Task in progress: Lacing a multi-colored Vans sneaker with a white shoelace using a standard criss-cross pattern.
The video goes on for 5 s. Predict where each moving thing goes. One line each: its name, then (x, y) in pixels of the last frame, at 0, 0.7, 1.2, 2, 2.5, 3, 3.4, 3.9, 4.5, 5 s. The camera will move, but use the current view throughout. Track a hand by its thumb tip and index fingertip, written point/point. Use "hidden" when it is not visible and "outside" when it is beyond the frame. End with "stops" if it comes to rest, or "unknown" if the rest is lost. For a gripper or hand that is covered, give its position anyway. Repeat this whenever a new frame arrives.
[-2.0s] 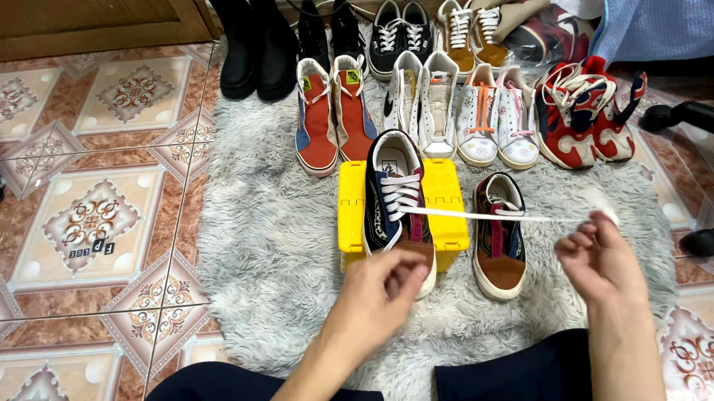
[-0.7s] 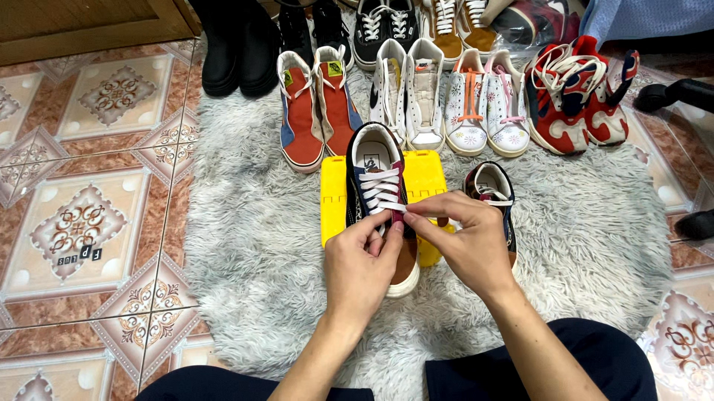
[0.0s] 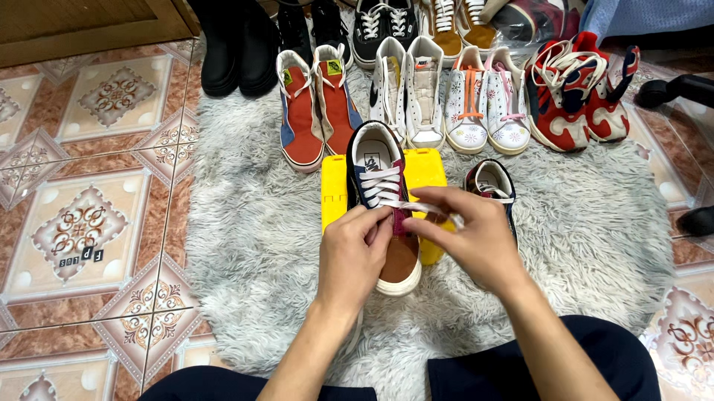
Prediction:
white shoelace: (388, 200) (391, 201) (396, 196) (392, 202) (388, 200) (380, 207) (373, 213) (375, 213) (375, 205) (375, 205)
left hand: (389, 219)/(396, 207) (386, 221)/(392, 214) (388, 218)/(393, 211) (385, 227)/(377, 230) (377, 221)/(380, 218) (273, 233)/(273, 228) (125, 369)/(109, 365) (215, 350)/(183, 311) (370, 232)/(330, 167) (369, 168)/(374, 174)
right hand: (410, 224)/(413, 193) (462, 242)/(457, 233) (582, 158)/(564, 138) (528, 187)/(528, 162) (384, 228)/(393, 226) (400, 221)/(406, 232) (392, 224)/(399, 236) (386, 224)/(402, 217) (384, 223)/(395, 218) (398, 132)/(378, 160)

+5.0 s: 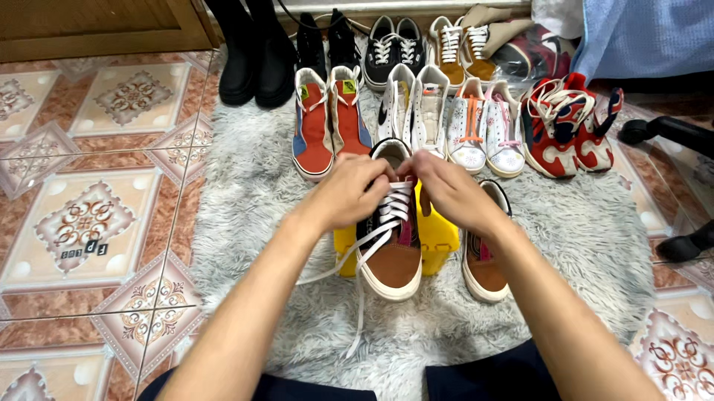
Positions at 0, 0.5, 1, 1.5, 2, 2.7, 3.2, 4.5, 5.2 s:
white shoelace: (390, 216) (390, 216) (390, 216) (392, 221) (398, 222) (396, 229) (399, 228) stops
left hand: (388, 181)/(391, 187) (379, 151)/(383, 186) (367, 162)/(390, 150) (383, 242)/(375, 265) (384, 261)/(372, 248) (414, 353)/(411, 327) outside (428, 256)/(424, 248) (401, 250)/(404, 246)
right hand: (419, 150)/(396, 174) (418, 143)/(408, 184) (417, 165)/(399, 163) (417, 268)/(423, 239) (523, 222)/(513, 220) (420, 297)/(384, 320) (485, 273)/(461, 279) (613, 281)/(577, 299) (445, 231)/(432, 218)

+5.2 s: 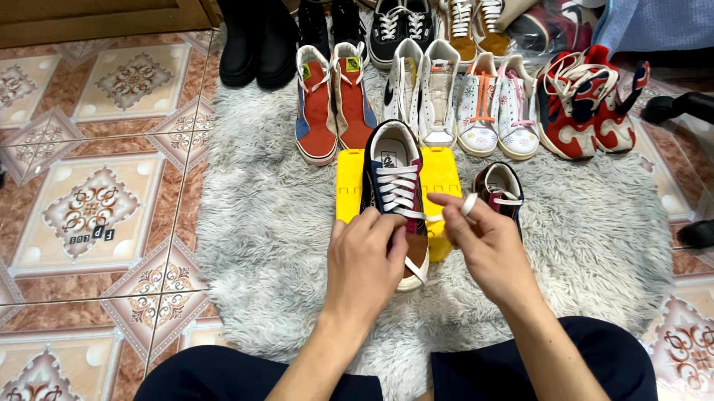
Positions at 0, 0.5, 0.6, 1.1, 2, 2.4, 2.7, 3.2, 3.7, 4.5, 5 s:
white shoelace: (402, 203) (401, 200) (400, 200) (400, 200) (403, 207) (405, 206) (392, 194) (393, 202) (404, 215) (405, 215) (397, 220)
left hand: (402, 230)/(405, 226) (397, 225)/(407, 215) (398, 225)/(407, 214) (398, 224)/(407, 210) (389, 225)/(387, 223) (368, 219)/(374, 220) (341, 203)/(347, 203) (339, 201)/(352, 200) (326, 195)/(336, 192) (308, 194)/(314, 189) (104, 198)/(108, 195)
right hand: (449, 210)/(436, 196) (423, 213)/(423, 202) (424, 210)/(423, 204) (412, 217)/(415, 207) (487, 235)/(496, 210) (511, 207)/(513, 206) (482, 216)/(471, 211) (502, 215)/(462, 215) (478, 224)/(445, 223) (407, 259)/(443, 230) (411, 254)/(432, 223)

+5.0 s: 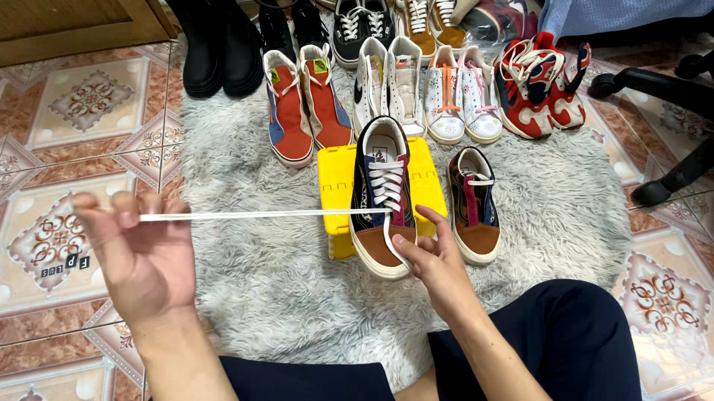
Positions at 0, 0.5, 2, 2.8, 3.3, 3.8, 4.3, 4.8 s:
white shoelace: (382, 205) (379, 201) (392, 200) (380, 195) (343, 179) (376, 182) stops
left hand: (89, 211)/(92, 208) (148, 206)/(166, 197) (409, 220)/(381, 233) (210, 218)/(236, 261) (260, 237)/(291, 227) (328, 197)/(349, 216) (368, 215)/(334, 225) (369, 205)/(361, 215)
right hand: (397, 237)/(413, 207) (395, 238)/(416, 206) (516, 198)/(506, 213) (355, 260)/(347, 249) (374, 189)/(368, 149) (398, 200)/(395, 154) (389, 212)/(390, 160) (387, 229)/(389, 161)

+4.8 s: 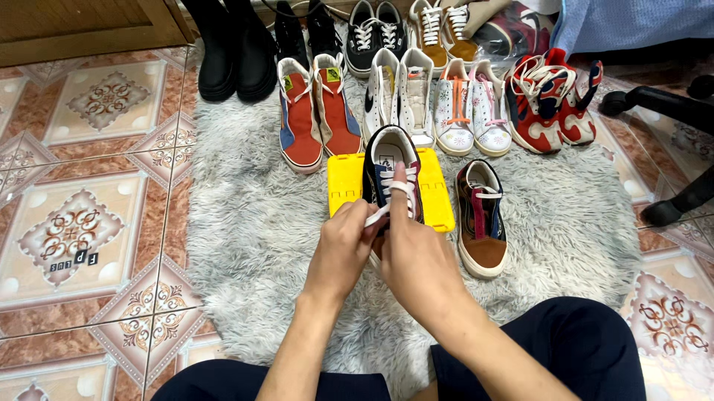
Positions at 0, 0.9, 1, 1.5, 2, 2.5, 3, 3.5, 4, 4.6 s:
white shoelace: (389, 198) (385, 195) (383, 192) (386, 189) (388, 194) (401, 211) stops
left hand: (377, 218)/(370, 228) (393, 221)/(362, 210) (395, 222)/(366, 204) (396, 231)/(361, 200) (395, 230)/(356, 203) (392, 229)/(361, 206) (393, 230)/(370, 207) (383, 230)/(377, 207) (394, 231)/(377, 207) (387, 229)/(377, 217)
right hand: (395, 243)/(400, 175) (394, 219)/(389, 168) (396, 216)/(389, 166) (392, 220)/(391, 158) (414, 232)/(404, 182) (515, 273)/(504, 259) (586, 244)/(567, 229) (410, 239)/(414, 227) (415, 235)/(425, 235) (454, 237)/(465, 246)

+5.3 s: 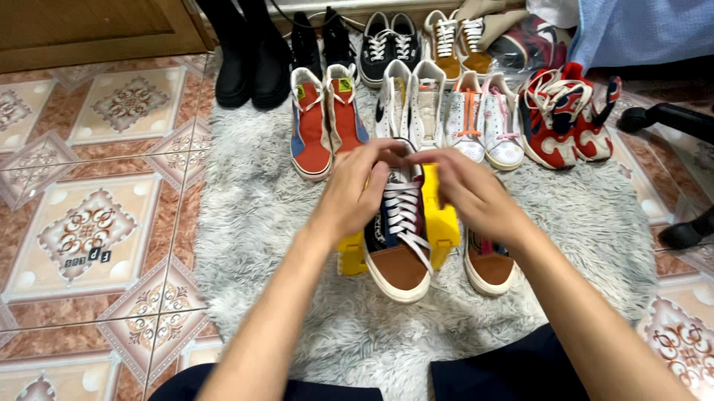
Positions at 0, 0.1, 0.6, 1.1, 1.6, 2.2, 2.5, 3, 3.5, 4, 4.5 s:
left hand: (383, 164)/(404, 145) (397, 165)/(407, 167) (392, 163)/(385, 181) (369, 219)/(375, 202) (443, 280)/(433, 274) (436, 265)/(441, 267) (424, 286)/(414, 277) (323, 248)/(309, 264) (409, 257)/(410, 254) (417, 262)/(410, 245) (410, 260)/(410, 246)
right hand: (440, 159)/(414, 161) (413, 146)/(414, 182) (424, 147)/(420, 181) (424, 257)/(440, 249) (468, 233)/(453, 234) (499, 261)/(481, 243) (496, 271)/(489, 251) (525, 254)/(526, 259) (468, 253)/(452, 246) (424, 251)/(422, 246) (418, 253)/(422, 249)

